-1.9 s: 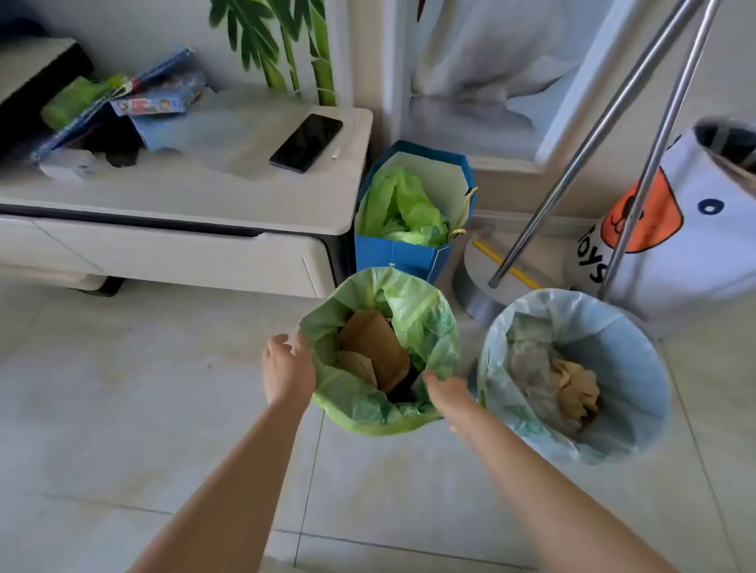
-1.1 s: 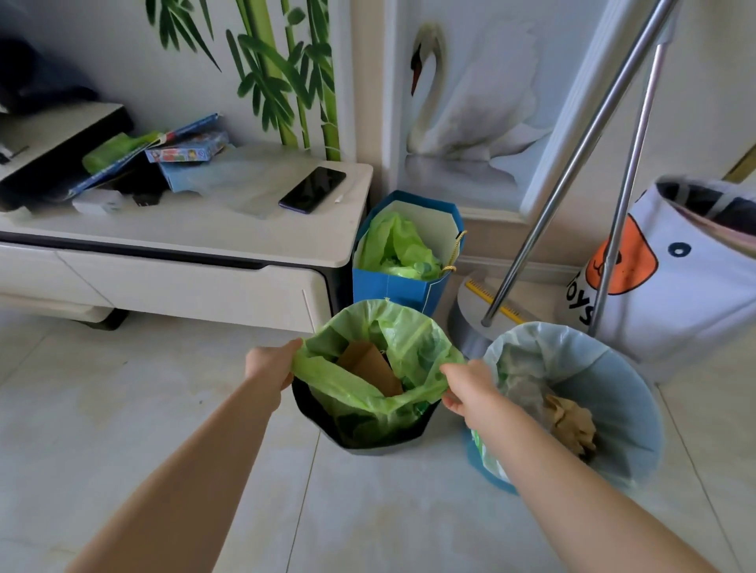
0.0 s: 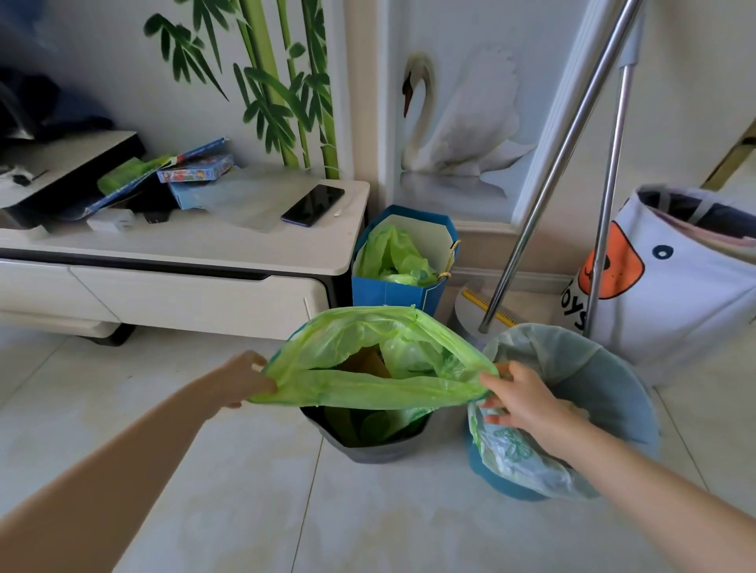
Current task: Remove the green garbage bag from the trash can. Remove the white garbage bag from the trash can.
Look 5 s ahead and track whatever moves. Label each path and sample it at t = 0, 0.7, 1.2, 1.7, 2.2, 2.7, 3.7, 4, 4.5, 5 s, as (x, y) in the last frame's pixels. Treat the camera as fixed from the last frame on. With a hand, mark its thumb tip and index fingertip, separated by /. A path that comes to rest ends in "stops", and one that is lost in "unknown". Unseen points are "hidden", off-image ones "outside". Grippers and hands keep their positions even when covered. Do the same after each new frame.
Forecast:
green lime-print garbage bag: (376, 369) (376, 342) (370, 282) (345, 350) outside (380, 572) (380, 526) stops
white leaf-print garbage bag: (565, 408) (565, 408) (565, 408) (565, 408) (565, 408) (565, 408) (565, 408) (565, 408) (551, 408) (541, 408)
left hand: (276, 391)/(267, 372) (294, 298)/(297, 305) (251, 194)/(246, 219) (47, 128)/(64, 138) (185, 433)/(177, 460) (226, 475)/(235, 484) (361, 465)/(375, 450) (473, 444)/(486, 442) (484, 417)/(484, 417) (488, 428)/(482, 424)
right hand: (477, 378)/(482, 374) (458, 338)/(452, 344) (501, 209)/(496, 212) (712, 147)/(720, 145) (683, 492)/(683, 515) (556, 536)/(566, 564) (592, 525)/(581, 523) (649, 488)/(640, 497) (665, 435)/(657, 445) (640, 424)/(628, 441)

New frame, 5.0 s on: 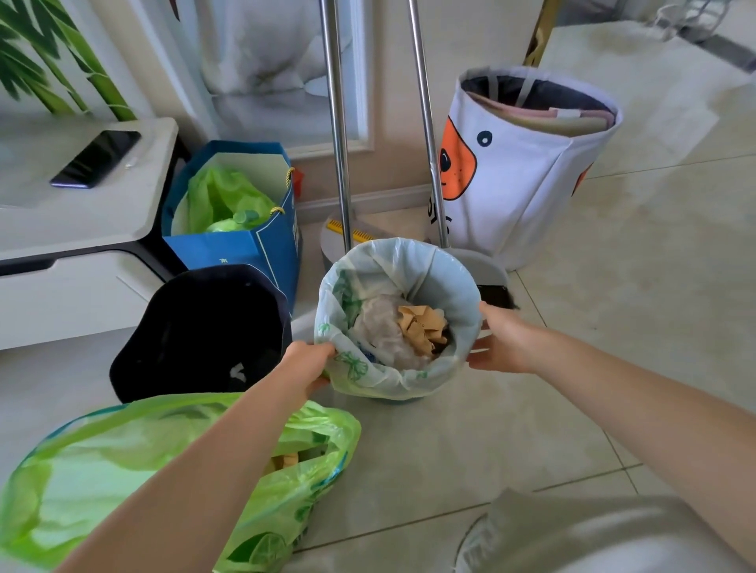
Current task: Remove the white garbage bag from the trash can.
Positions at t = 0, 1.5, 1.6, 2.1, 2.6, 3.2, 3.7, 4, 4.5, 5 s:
white leaf-print garbage bag: (398, 319) (392, 288) (393, 286) (392, 224) (438, 150) (527, 451) outside (411, 567) (407, 549) (407, 550)
left hand: (334, 356)/(335, 353) (309, 328)/(311, 322) (307, 305)/(312, 302) (256, 174)/(260, 177) outside (124, 209)/(135, 258) (212, 493)/(208, 534) (240, 513)/(218, 554) (239, 514)/(238, 517) (222, 490)/(234, 510)
right hand: (468, 309)/(462, 328) (470, 254)/(481, 265) (468, 240)/(482, 250) (522, 104)/(515, 127) outside unknown

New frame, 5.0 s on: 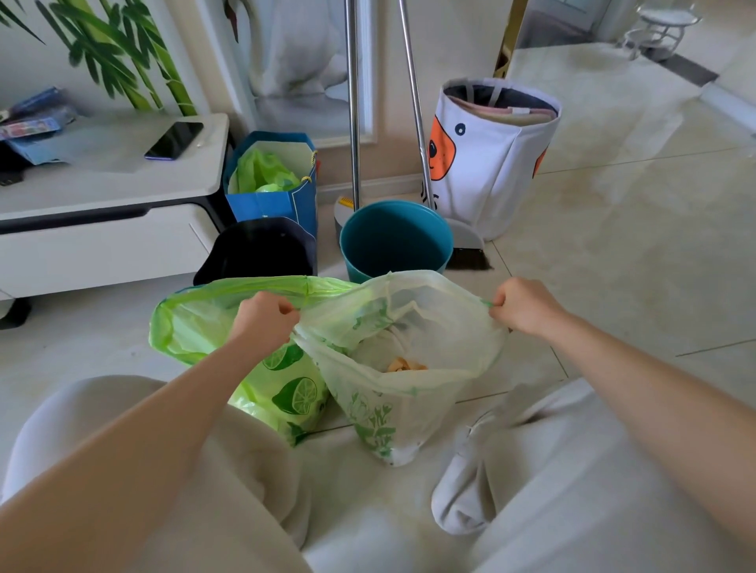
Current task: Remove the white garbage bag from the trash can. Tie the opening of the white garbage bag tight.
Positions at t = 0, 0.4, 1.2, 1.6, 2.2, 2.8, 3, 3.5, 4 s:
white leaf-print garbage bag: (398, 358) (393, 358) (409, 364) (417, 352) (441, 350) (427, 342) (421, 345) (407, 337) (407, 350)
left hand: (290, 312)/(297, 324) (320, 262)/(318, 275) (397, 221)/(406, 224) (394, 279)/(387, 247) (431, 292)/(416, 311) (412, 279)/(409, 265) (419, 289)/(416, 283) (374, 267)/(387, 272) (415, 303)/(423, 306)
right hand: (497, 312)/(501, 323) (486, 251)/(479, 261) (408, 234)/(411, 229) (437, 225)/(430, 229) (452, 188)/(442, 185) (434, 188)/(425, 183) (419, 189)/(412, 185) (461, 175)/(454, 178) (419, 191)/(412, 193)

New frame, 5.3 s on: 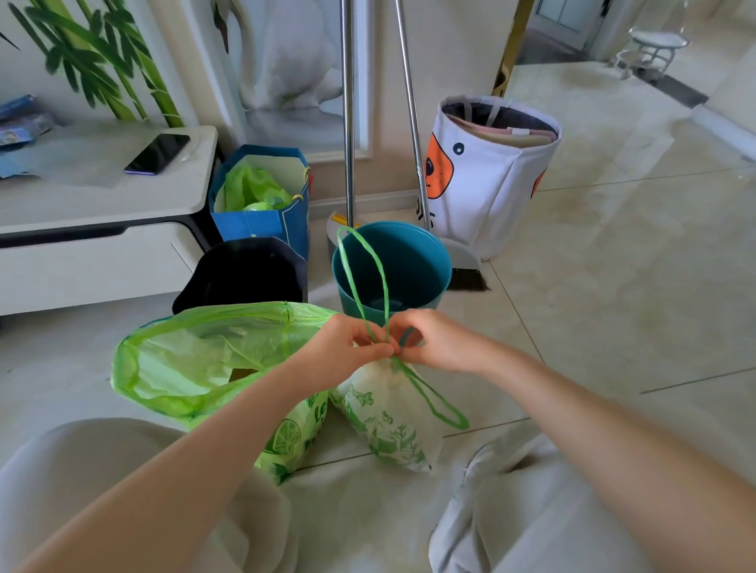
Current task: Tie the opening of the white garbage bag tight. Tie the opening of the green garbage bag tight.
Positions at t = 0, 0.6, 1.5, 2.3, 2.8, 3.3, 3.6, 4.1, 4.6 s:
green lime-print garbage bag: (230, 372) (230, 372) (230, 372) (230, 372) (230, 372) (230, 372) (230, 372) (241, 384) (242, 385)
white leaf-print garbage bag: (390, 411) (389, 409) (396, 406) (388, 401) (391, 393) (388, 406) (379, 411) (373, 406) (373, 406)
left hand: (392, 347)/(397, 350) (372, 348)/(379, 340) (371, 346)/(373, 346) (376, 326)/(381, 329) (357, 324)/(364, 327) (334, 400)/(319, 402) (312, 400)/(297, 398) (150, 328)/(155, 326) (162, 332)/(164, 320)
right hand: (390, 357)/(380, 346) (384, 341)/(382, 341) (388, 337)/(383, 339) (408, 307)/(402, 316) (435, 278)/(442, 292) (448, 323)/(443, 335) (427, 309)/(417, 315) (344, 342)/(357, 354) (335, 341)/(336, 355)

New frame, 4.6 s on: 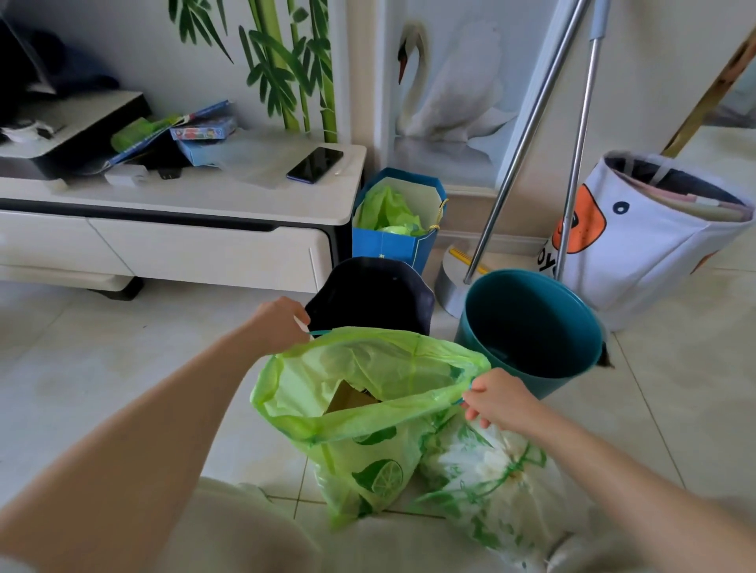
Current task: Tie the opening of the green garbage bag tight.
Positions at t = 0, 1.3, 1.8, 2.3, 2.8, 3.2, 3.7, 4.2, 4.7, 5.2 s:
green lime-print garbage bag: (360, 411) (382, 466) (391, 511) (421, 509) (418, 504) (439, 485) (434, 477) (424, 495) (437, 520) (439, 504)
left hand: (305, 338)/(306, 326) (311, 282)/(315, 291) (354, 302)/(369, 309) (414, 338)/(441, 324) (460, 437)/(423, 337) (442, 392)/(428, 361) (414, 386)/(390, 405) (432, 404)/(412, 360) (408, 394)/(416, 388) (422, 386)/(414, 394)
right hand: (474, 395)/(476, 413) (456, 311)/(454, 327) (450, 304)/(444, 317) (422, 335)/(420, 345) (434, 341)/(411, 326) (441, 331)/(428, 328) (478, 336)/(450, 313) (475, 329)/(439, 305) (464, 325)/(446, 308) (481, 301)/(497, 294)

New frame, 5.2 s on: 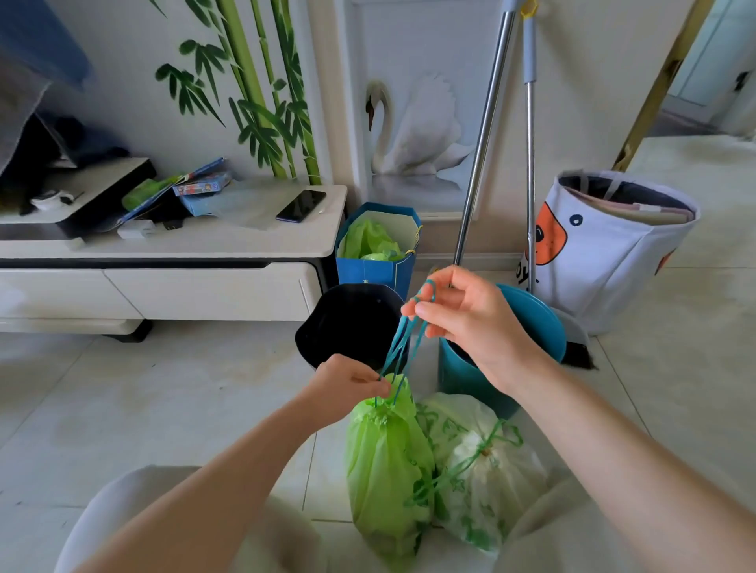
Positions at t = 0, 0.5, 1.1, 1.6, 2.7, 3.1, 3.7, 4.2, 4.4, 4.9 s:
green lime-print garbage bag: (387, 470) (379, 473) (385, 477) (385, 473) (372, 479) (367, 488) (363, 486) (366, 481) (365, 481) (359, 474)
left hand: (390, 388)/(384, 396) (364, 382)/(365, 397) (384, 392)/(391, 392) (409, 403)/(405, 403) (381, 390)/(382, 408) (371, 413)/(370, 412) (354, 395)/(348, 393) (361, 399)/(357, 392) (366, 394)/(356, 389) (344, 392)/(347, 398)
right hand: (417, 307)/(426, 300) (459, 302)/(453, 300) (420, 307)/(409, 312) (402, 308)/(390, 308) (403, 406)/(393, 399) (367, 416)/(364, 415) (366, 396)/(360, 406) (368, 388)/(368, 394) (364, 381)/(376, 400) (393, 333)/(411, 353)

